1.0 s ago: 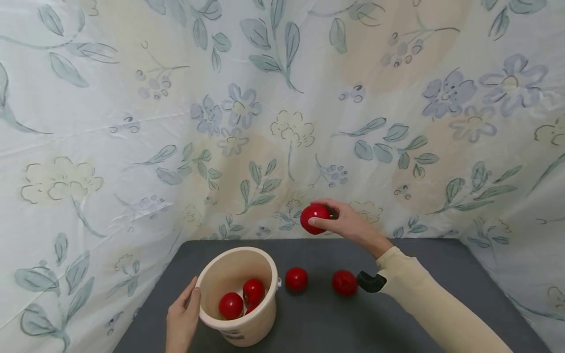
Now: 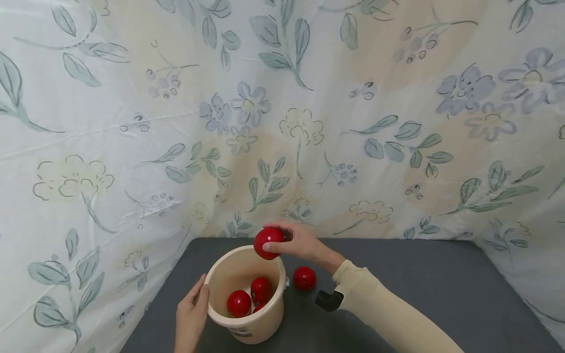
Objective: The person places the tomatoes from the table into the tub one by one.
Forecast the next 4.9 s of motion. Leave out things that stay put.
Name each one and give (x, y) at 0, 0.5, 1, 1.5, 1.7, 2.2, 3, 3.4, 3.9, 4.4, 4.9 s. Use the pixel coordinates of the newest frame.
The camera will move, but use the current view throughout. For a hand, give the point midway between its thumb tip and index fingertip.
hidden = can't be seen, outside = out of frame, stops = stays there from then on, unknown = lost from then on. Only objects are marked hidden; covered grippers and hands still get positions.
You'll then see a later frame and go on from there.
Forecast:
red tomato: (268, 242) (263, 260) (264, 275) (268, 292) stops
right hand: (266, 238) (258, 256) (260, 255) (261, 255) (262, 254) (280, 244) (330, 237) (344, 248) (347, 264) (348, 277) (349, 280)

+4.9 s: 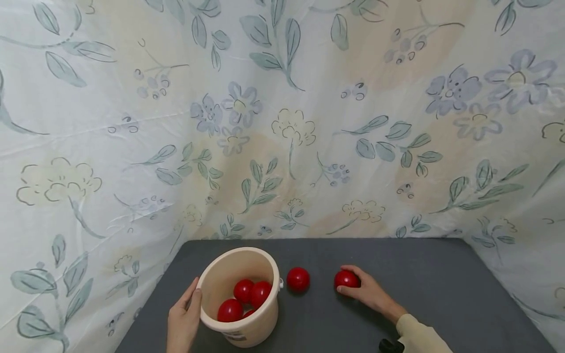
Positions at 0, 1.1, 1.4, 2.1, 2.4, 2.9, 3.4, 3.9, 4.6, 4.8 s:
red tomato: (347, 281) (346, 251) (347, 239) (346, 218) (341, 218) (324, 222) (295, 234) (268, 247) (254, 272) (254, 273)
right hand: (342, 280) (343, 244) (344, 232) (344, 212) (338, 212) (320, 218) (290, 229) (262, 244) (245, 272) (245, 273)

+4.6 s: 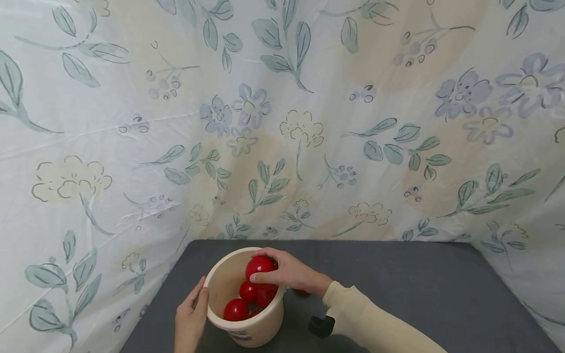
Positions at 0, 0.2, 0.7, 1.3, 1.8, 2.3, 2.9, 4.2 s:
red tomato: (260, 271) (261, 271) (237, 309) stops
red tomato: (301, 291) (301, 291) (301, 291) (301, 291) (301, 291) (301, 291) (301, 278) (307, 272)
right hand: (252, 269) (252, 270) (253, 266) (273, 242) (286, 240) (298, 252) (303, 268) (305, 272)

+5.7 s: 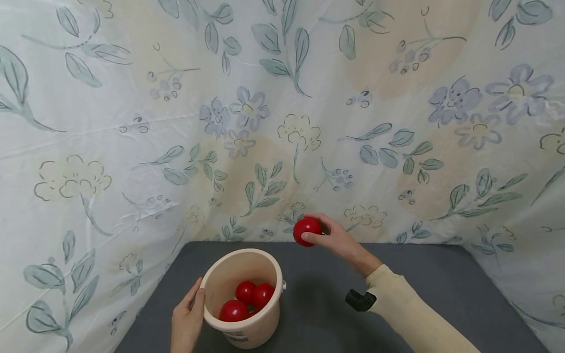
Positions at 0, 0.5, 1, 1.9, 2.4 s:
red tomato: (307, 231) (290, 236) (266, 262) (260, 301) (260, 301)
right hand: (305, 227) (287, 232) (262, 258) (259, 263) (260, 263)

